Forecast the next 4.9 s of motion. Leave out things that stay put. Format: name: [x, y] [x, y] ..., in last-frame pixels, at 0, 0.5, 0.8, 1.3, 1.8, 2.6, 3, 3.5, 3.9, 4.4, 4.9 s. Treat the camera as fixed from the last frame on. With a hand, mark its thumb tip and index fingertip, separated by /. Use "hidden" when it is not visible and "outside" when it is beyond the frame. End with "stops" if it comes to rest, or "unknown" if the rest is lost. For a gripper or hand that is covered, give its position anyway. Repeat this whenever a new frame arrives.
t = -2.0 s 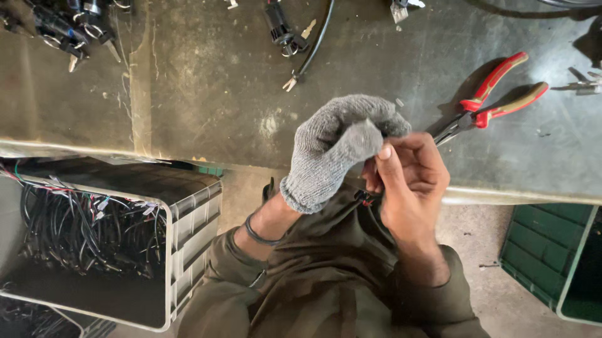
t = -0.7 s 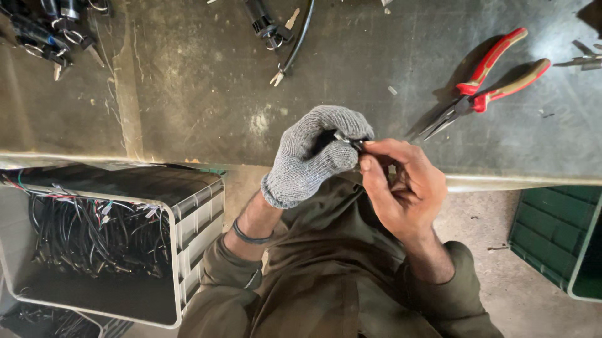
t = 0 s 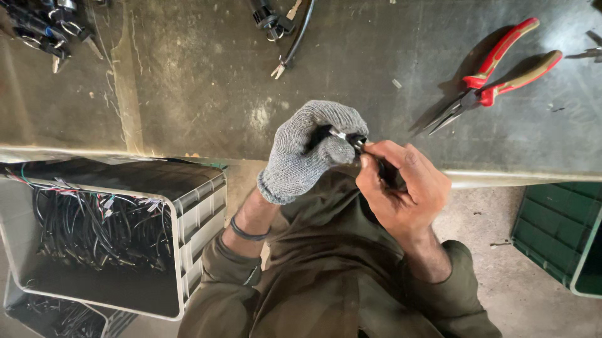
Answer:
black ignition switch with cable: [363, 148] [361, 152] [365, 159] [360, 160] [359, 167] [357, 166] [378, 173] [431, 178] [426, 170] [418, 163] [436, 190]
left hand: [352, 152]/[345, 130] [358, 163]/[354, 128] [361, 171]/[361, 146] [360, 176]/[353, 144] [358, 190]/[356, 154] [360, 174]/[362, 150] [369, 184]/[384, 178] [399, 191]/[410, 201] [406, 189]/[411, 194] [406, 180]/[407, 164] [404, 210]/[414, 191]
right hand: [369, 155]/[379, 145] [368, 159]/[373, 146] [372, 164]/[399, 148] [370, 176]/[368, 164] [368, 175]/[374, 167] [364, 180]/[361, 171] [374, 188]/[364, 196] [444, 184]/[425, 171] [501, 121]/[471, 130] [446, 156]/[459, 158] outside

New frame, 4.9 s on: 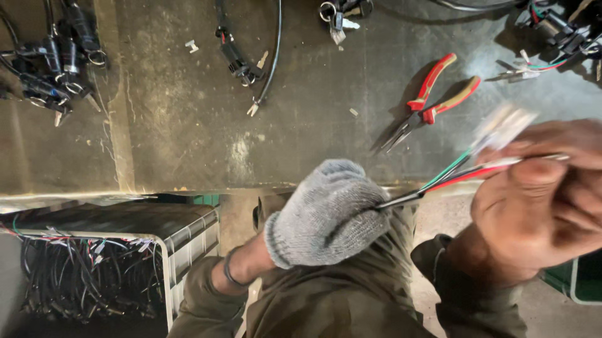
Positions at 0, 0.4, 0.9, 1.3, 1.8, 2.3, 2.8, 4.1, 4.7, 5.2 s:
red-handled needle-nose pliers: [421, 112] [421, 112] [421, 112] [421, 112] [421, 112] [421, 112] [421, 112] [421, 112] [421, 112] [475, 132]
black ignition switch with cable: [400, 200] [395, 172] [314, 134] [311, 182] [317, 164] [313, 157] [317, 175] [311, 197] [315, 113] [381, 128]
left hand: [377, 221]/[382, 203] [357, 195]/[359, 184] [333, 147]/[330, 124] [340, 188]/[335, 165] [362, 188]/[358, 145] [352, 179]/[337, 155] [362, 183]/[355, 162] [355, 217]/[365, 198] [320, 153]/[332, 127] [337, 174]/[363, 157]
right hand: [529, 148]/[533, 142] [545, 93]/[586, 62] [352, 171]/[358, 137] [369, 170]/[371, 147] [368, 177]/[372, 148] [368, 177]/[368, 150] [371, 184]/[367, 157] [368, 209]/[343, 201] [379, 172]/[395, 102] [455, 148]/[430, 140]

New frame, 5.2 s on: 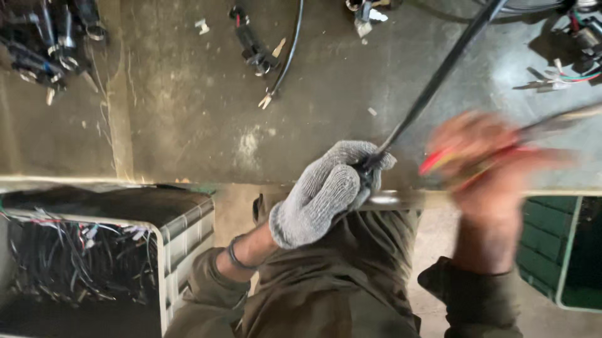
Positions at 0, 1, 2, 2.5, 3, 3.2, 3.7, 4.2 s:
red-handled needle-nose pliers: [503, 143] [395, 176] [390, 169] [430, 99] stops
black ignition switch with cable: [400, 130] [394, 150] [405, 155] [353, 126] hidden hidden hidden hidden
black ignition switch with cable: [531, 9] [531, 9] [531, 9] [531, 9] [531, 9] [531, 9] [439, 111] [358, 175]
left hand: [350, 176]/[377, 159] [369, 194]/[352, 144] [369, 203]/[367, 139] [345, 177]/[323, 118] [344, 162]/[330, 115] [345, 168]/[335, 124] [418, 151]/[413, 107] [372, 149]/[388, 136]
right hand: [472, 155]/[445, 144] [384, 171]/[393, 159] [380, 165]/[393, 155] [364, 162]/[375, 119] [565, 86]/[600, 78] outside [486, 99]/[480, 94] [411, 195]/[378, 192]

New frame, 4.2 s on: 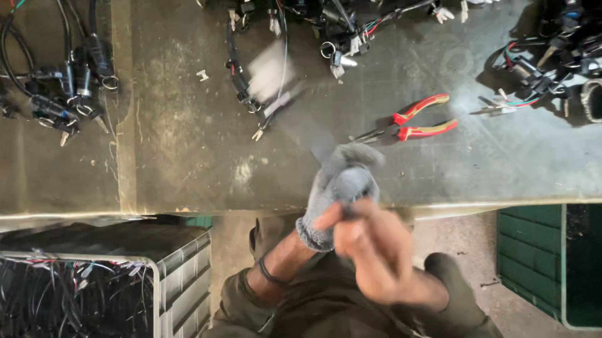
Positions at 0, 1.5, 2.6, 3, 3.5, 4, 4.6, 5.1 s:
red-handled needle-nose pliers: [401, 127] [401, 127] [401, 127] [401, 127] [401, 127] [401, 127] [419, 136] [394, 210]
black ignition switch with cable: [346, 197] [338, 156] [317, 177] [315, 172] [316, 234] [326, 152] [365, 141] [355, 151]
left hand: [358, 173]/[372, 162] [344, 181]/[348, 164] [354, 198]/[353, 171] [361, 209]/[355, 185] [336, 245]/[351, 214] [346, 189]/[355, 178] [341, 189]/[364, 160] [371, 212]/[378, 165]
right hand: [392, 210]/[363, 209] [354, 191]/[345, 159] [359, 196]/[358, 175] [362, 195]/[347, 190] [354, 235]/[328, 215] [355, 197]/[347, 179] [404, 153]/[437, 128] [365, 223]/[365, 201]

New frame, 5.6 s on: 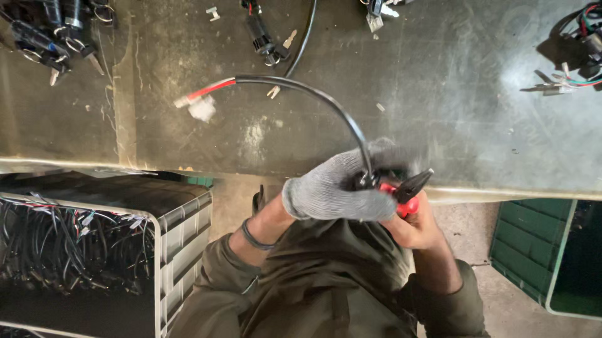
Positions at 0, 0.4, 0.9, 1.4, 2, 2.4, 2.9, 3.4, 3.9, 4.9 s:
red-handled needle-nose pliers: [401, 197] [417, 188] [404, 165] [401, 168] [407, 175] [408, 173] [412, 182] [411, 185] [407, 185] [399, 179]
black ignition switch with cable: [356, 131] [409, 114] [419, 147] [413, 145] [422, 145] [433, 150] [435, 156] [441, 158] [443, 162] [431, 145]
left hand: [390, 208]/[409, 154] [371, 164]/[381, 142] [367, 188]/[369, 143] [373, 206]/[372, 144] [390, 210]/[378, 144] [392, 212]/[384, 154] [388, 213]/[386, 157] [386, 201]/[389, 154] [364, 190]/[383, 153] [383, 189]/[375, 125]
right hand: [386, 213]/[381, 184] [388, 182]/[390, 165] [403, 164]/[393, 132] [388, 173]/[388, 147] [387, 172]/[397, 154] [395, 172]/[394, 149] [398, 175]/[408, 167] [402, 179]/[407, 172] [391, 172]/[406, 172] [389, 170]/[404, 168]

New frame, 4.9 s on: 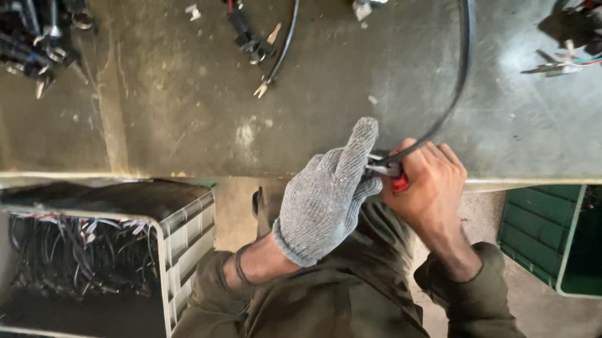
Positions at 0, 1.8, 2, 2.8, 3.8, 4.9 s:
red-handled needle-nose pliers: [397, 172] [423, 105] stops
black ignition switch with cable: hidden hidden hidden [482, 95] [463, 221] [344, 154]
left hand: [380, 184]/[368, 119] [360, 155]/[351, 114] [363, 157]/[359, 112] [362, 130]/[374, 110] [443, 237]/[447, 231] [364, 168]/[356, 145]

